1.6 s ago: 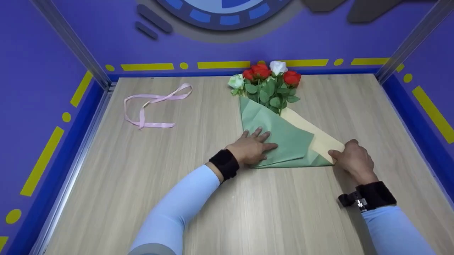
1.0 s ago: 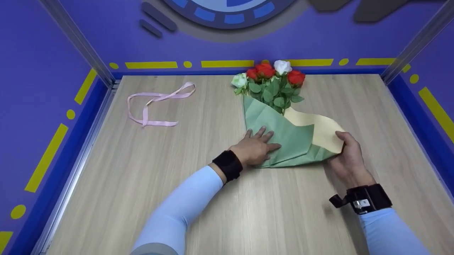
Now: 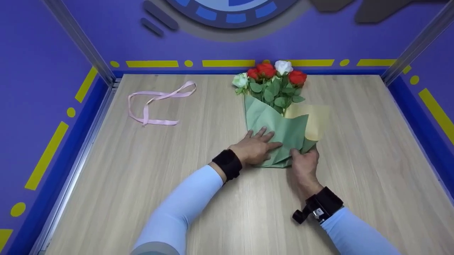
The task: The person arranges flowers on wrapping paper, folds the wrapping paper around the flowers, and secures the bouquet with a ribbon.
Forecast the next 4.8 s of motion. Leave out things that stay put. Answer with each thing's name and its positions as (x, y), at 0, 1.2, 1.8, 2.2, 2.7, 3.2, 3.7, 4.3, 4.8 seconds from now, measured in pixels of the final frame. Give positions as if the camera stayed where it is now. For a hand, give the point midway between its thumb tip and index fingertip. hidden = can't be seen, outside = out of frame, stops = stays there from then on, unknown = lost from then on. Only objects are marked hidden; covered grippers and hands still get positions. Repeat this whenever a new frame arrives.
rose bouquet in green wrapping paper: (274, 123) (263, 116) stops
left hand: (278, 153) (254, 133) (249, 134) (246, 123) (256, 134) (256, 145) (264, 149) (244, 123) (240, 139)
right hand: (299, 145) (268, 143) (258, 149) (258, 150) (271, 148) (286, 156) (282, 155) (270, 161) (279, 163)

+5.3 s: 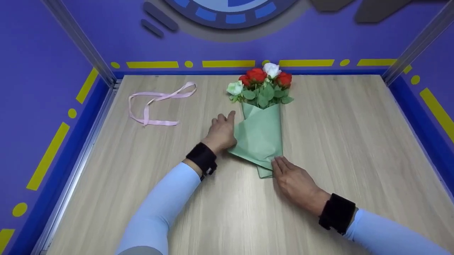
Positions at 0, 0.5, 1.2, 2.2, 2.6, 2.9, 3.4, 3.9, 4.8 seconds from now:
left hand: (240, 131) (264, 151) stops
right hand: (280, 171) (278, 176) (273, 159) (268, 151) (269, 140) (267, 139) (266, 130) (269, 114) (277, 136)

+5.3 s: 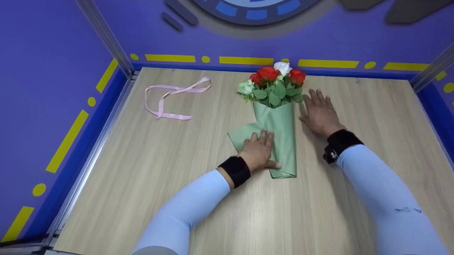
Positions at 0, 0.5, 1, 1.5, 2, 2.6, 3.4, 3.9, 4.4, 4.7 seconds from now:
rose bouquet in green wrapping paper: (274, 120) (274, 119) (274, 121) (275, 122) (274, 123) (274, 123) (274, 122) (274, 121) (302, 120) (324, 121)
left hand: (278, 151) (277, 151) (276, 151) (250, 146) (269, 151) unknown
right hand: (302, 111) (293, 155) (283, 175) (280, 177) (279, 179) (292, 187) (275, 148) (266, 151) (292, 146) (313, 146)

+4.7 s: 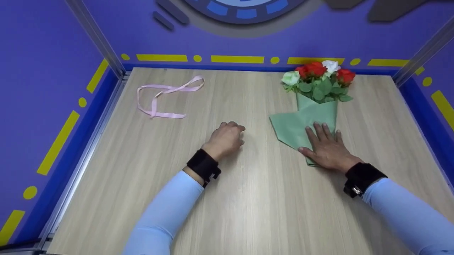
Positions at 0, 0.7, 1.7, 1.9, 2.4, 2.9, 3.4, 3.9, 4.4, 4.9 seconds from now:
rose bouquet in green wrapping paper: (316, 115) (343, 113) stops
pink ribbon: (168, 91) (168, 91) (168, 91) (168, 91) (168, 91) (168, 91) (171, 102) (195, 120) (238, 137) (238, 141)
left hand: (246, 138) (242, 141) (239, 138) (233, 134) (184, 115) (177, 123) (226, 132) (238, 145) (192, 137) (208, 142)
right hand: (306, 140) (331, 137) (325, 126) (317, 123) (294, 119) (285, 122) (260, 131) (265, 139) (332, 146) (281, 154)

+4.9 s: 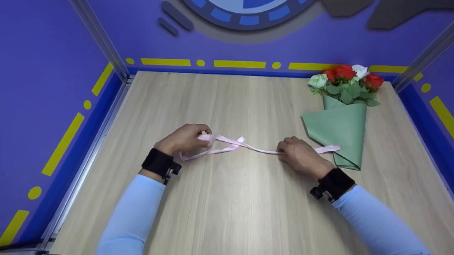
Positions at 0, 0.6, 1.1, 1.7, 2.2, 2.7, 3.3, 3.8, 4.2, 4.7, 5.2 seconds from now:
rose bouquet in green wrapping paper: (344, 115) (344, 115) (344, 115) (344, 115) (344, 115) (344, 115) (345, 116) (346, 114) (345, 114) (344, 113) (323, 110)
pink ribbon: (240, 145) (232, 153) (246, 158) (257, 162) (257, 166) (258, 166) stops
left hand: (211, 145) (165, 149) (179, 151) (185, 159) (193, 162) (205, 156) (220, 156) (224, 155) (229, 162) (229, 165) (241, 143)
right hand: (283, 157) (322, 162) (343, 173) (366, 171) (333, 170) (356, 145) (359, 148) (355, 146) (356, 142) (345, 137) (315, 133)

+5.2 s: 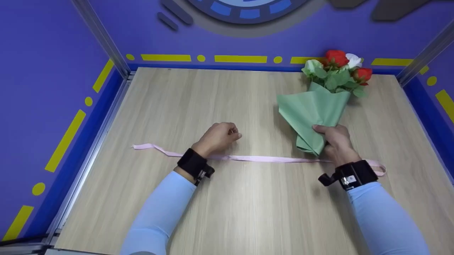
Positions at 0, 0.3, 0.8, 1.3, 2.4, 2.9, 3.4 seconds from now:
rose bouquet in green wrapping paper: (326, 105) (300, 109) (284, 104) (274, 101) (270, 101) (263, 101) (259, 97)
left hand: (242, 139) (256, 125) (254, 127) (239, 115) (254, 116) (263, 125) (259, 121)
right hand: (317, 128) (296, 131) (281, 130) (274, 129) (270, 130) (267, 131) (260, 146)

